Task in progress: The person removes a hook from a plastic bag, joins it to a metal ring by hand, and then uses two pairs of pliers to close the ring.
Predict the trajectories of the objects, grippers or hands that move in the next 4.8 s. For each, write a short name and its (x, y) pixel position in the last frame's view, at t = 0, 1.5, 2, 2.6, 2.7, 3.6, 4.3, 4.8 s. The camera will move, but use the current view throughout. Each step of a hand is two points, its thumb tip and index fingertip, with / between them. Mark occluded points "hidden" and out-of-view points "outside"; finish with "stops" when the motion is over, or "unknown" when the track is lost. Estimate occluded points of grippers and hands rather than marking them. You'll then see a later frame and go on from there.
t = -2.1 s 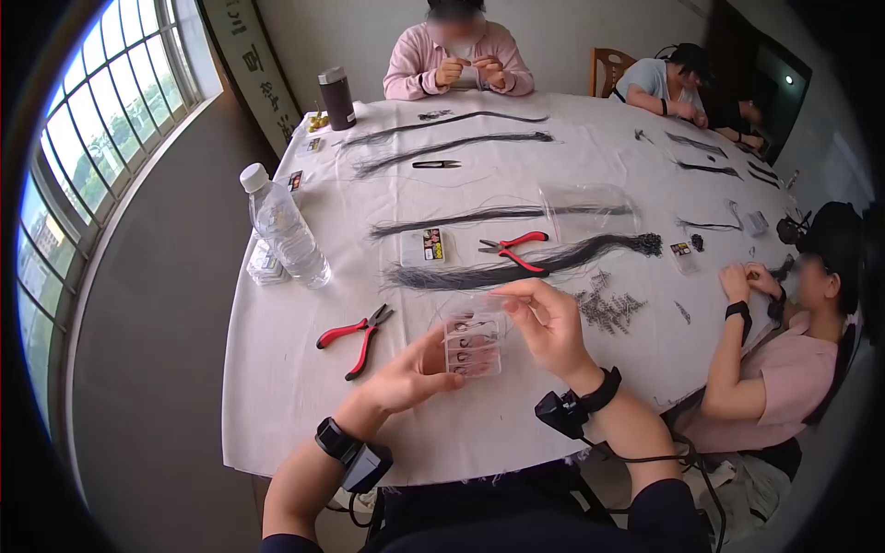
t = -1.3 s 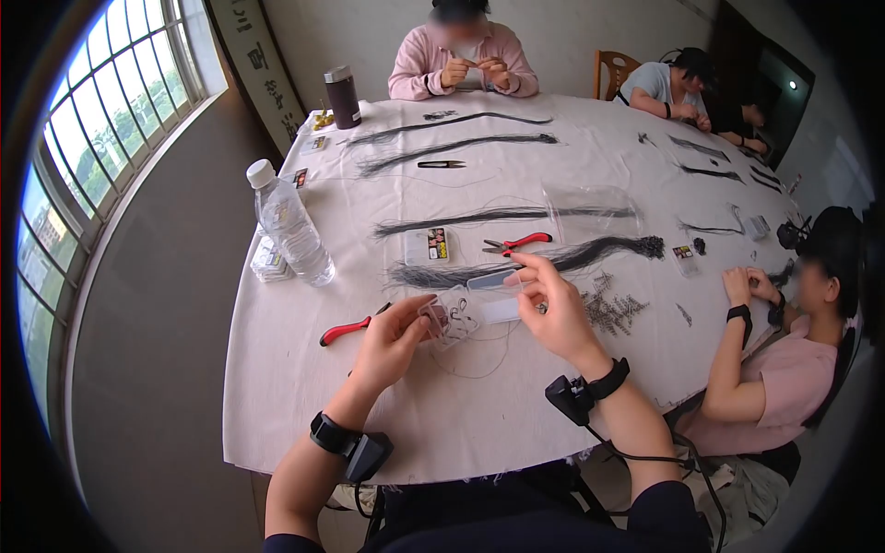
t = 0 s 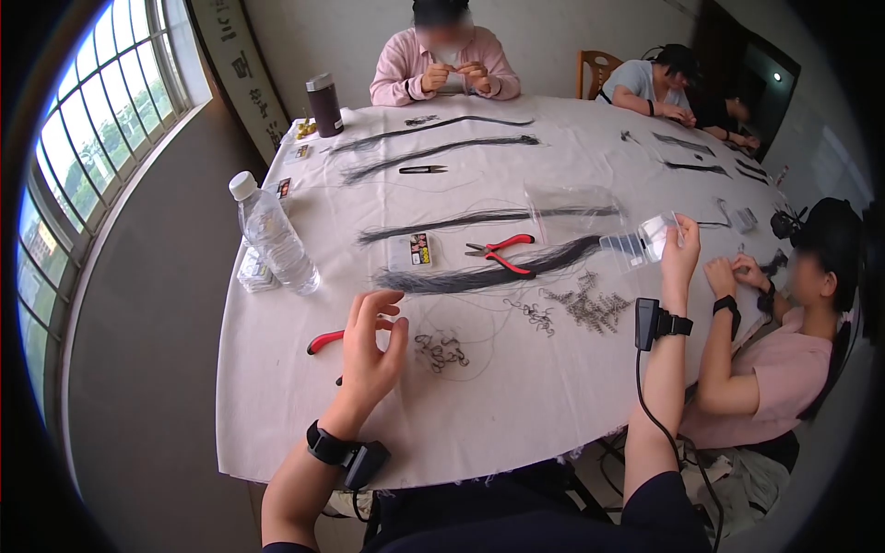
clear plastic hook box: (642, 243) (635, 266) stops
small metal spring coil: hidden hidden hidden hidden hidden (618, 303) (532, 287) (447, 335)
left hand: (400, 323)/(401, 296) (403, 326)/(405, 301) (421, 332)/(422, 311) (426, 340)/(432, 320) (425, 341)/(433, 321) (427, 341)/(434, 321) (427, 341)/(433, 321) (449, 349)/(441, 335)
right hand: (672, 226)/(677, 215) (596, 276)/(595, 268) (521, 288)/(522, 296) (591, 267)/(594, 260) (598, 277)/(597, 271) (624, 308)/(627, 298) (541, 293)/(541, 285) (453, 339)/(456, 326)

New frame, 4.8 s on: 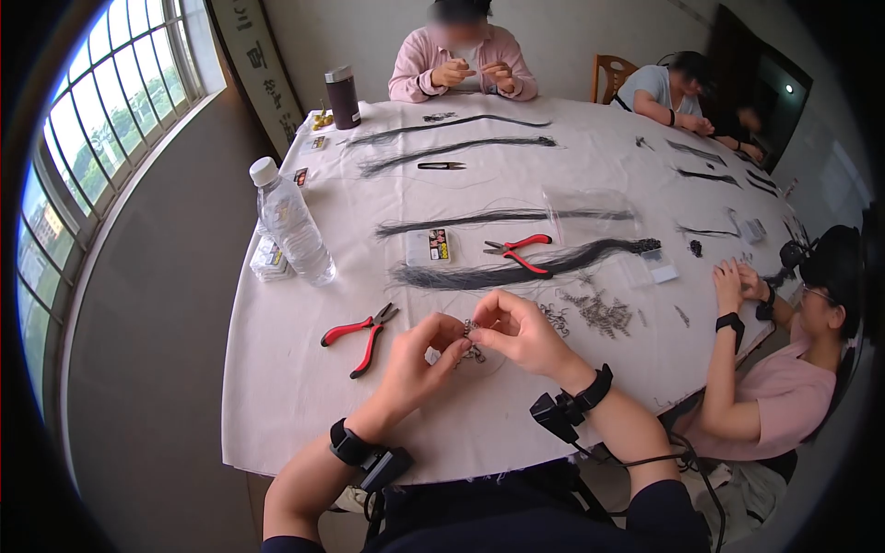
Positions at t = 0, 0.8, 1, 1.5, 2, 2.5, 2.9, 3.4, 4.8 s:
small metal spring coil: (467, 330) (473, 335) (472, 334) (483, 329) (499, 307) (582, 265) (472, 307) hidden hidden
fishing hook with thin line: hidden hidden hidden hidden hidden hidden hidden (445, 298) (463, 309)
left hand: (469, 345)/(461, 331) (467, 338)/(462, 347) (457, 330)/(459, 352) (459, 332)/(459, 358) (459, 331)/(459, 355) (558, 310)/(556, 300) (459, 324)/(464, 298) (437, 309)/(438, 296) (449, 318)/(452, 308)
right hand: (473, 335)/(476, 322) (475, 343)/(480, 331) (478, 339)/(484, 326) (491, 333)/(493, 332) (504, 315)/(513, 305) (586, 268)/(591, 266) (475, 312)/(486, 315) (453, 298)/(460, 300) (479, 310)/(471, 304)

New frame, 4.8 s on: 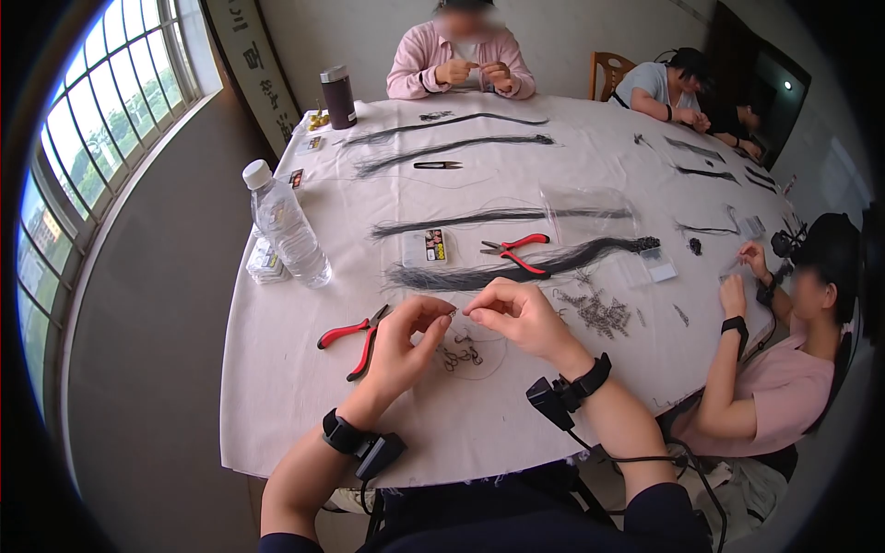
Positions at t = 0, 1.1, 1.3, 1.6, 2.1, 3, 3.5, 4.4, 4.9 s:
left hand: (446, 321)/(448, 311) (454, 328)/(455, 318) (452, 325)/(453, 315) (455, 331)/(456, 321) (458, 329)/(457, 325) stops

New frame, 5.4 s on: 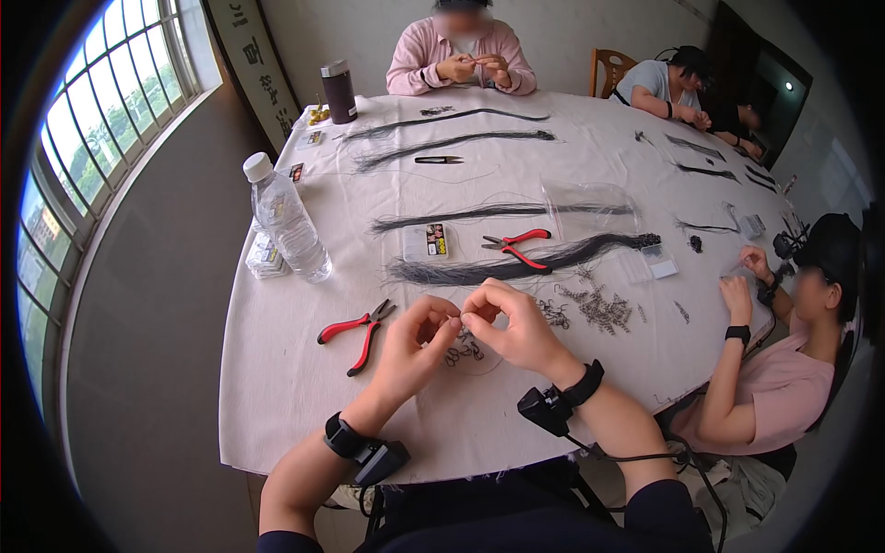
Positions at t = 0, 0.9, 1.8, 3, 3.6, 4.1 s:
fishing hook with thin line: (460, 318) (461, 319) (463, 325) (444, 321) (453, 305) (434, 303)
left hand: (457, 321)/(456, 320) (456, 324)/(456, 324) (464, 334)/(461, 328) (435, 306)/(438, 309) (431, 302)/(433, 307) (416, 290)/(418, 290)
right hand: (466, 317)/(467, 313) (465, 319)/(466, 316) (468, 322)/(468, 321) (447, 344)/(462, 320) (467, 312)/(471, 309) (477, 314)/(483, 312)

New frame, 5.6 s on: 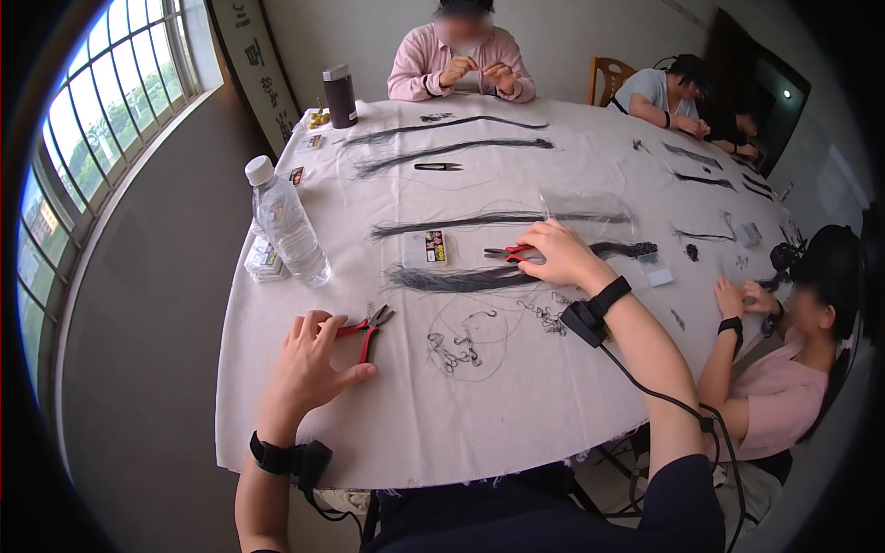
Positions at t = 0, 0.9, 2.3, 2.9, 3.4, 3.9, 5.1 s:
red-handled pliers: (361, 332) (358, 340) (465, 331) (494, 336) (490, 332) (483, 330) (484, 326)
red-handled pliers: (517, 253) (507, 304) (513, 322) (527, 321) (522, 322) stops
fishing hook with thin line: (485, 315) (485, 315) (467, 290) (478, 290) stops
left hand: (367, 366)/(341, 322) (333, 344)/(378, 350) (466, 348)/(464, 339) (493, 356)/(486, 346) (488, 350)/(486, 339) (479, 350)/(483, 344) (477, 348)/(484, 347)
right hand: (525, 263)/(522, 243) (502, 290)/(518, 312) (524, 311)/(511, 334) (534, 312)/(513, 330) (531, 315)/(508, 330) (530, 318)/(507, 329) (522, 317)/(495, 341)

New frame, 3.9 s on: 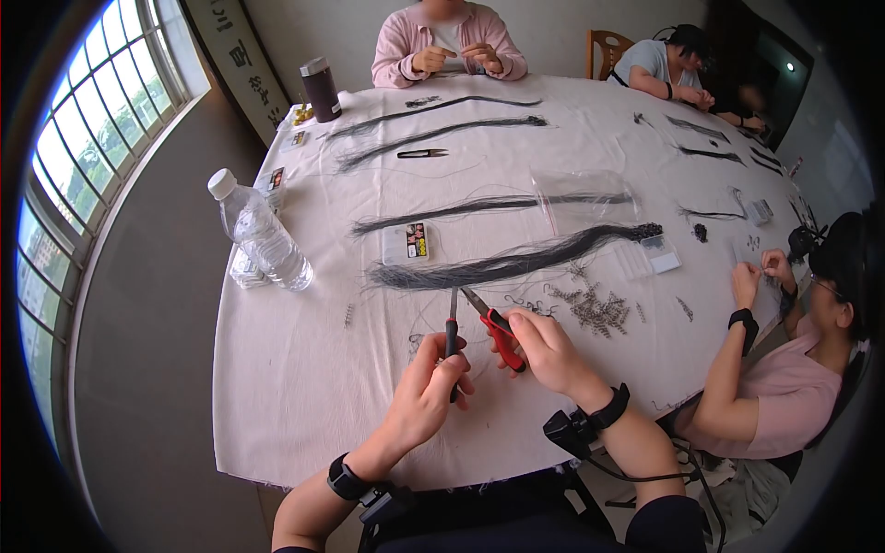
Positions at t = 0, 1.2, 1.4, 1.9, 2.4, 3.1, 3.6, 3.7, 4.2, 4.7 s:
red-handled pliers: (452, 339) (449, 336) (451, 336) (450, 336) (448, 337) (447, 341) (449, 339) (448, 339) (447, 339) (379, 347)
red-handled pliers: (495, 328) (485, 331) (485, 331) (479, 328) (474, 329) (475, 327) (476, 325) (476, 325) (479, 322) (492, 354)
fishing hook with thin line: (458, 286) (454, 286) (455, 286) (452, 284) (448, 287) (446, 290) (450, 290) (450, 290) (452, 287) (465, 327)
left hand: (454, 357)/(462, 348) (452, 355)/(461, 352) (457, 351)/(463, 355) (468, 349)/(466, 353) (465, 349)/(467, 352) (464, 352)/(468, 349) (462, 349)/(466, 353) (461, 349)/(465, 353) (460, 351)/(464, 355) (382, 355)/(398, 354)
right hand: (513, 318)/(490, 330) (501, 319)/(474, 345) (502, 319)/(475, 348) (491, 326)/(476, 345) (491, 327)/(475, 346) (474, 343)/(469, 355) (478, 339)/(475, 351) (479, 337)/(474, 351) (479, 333)/(481, 351) (493, 335)/(470, 360)

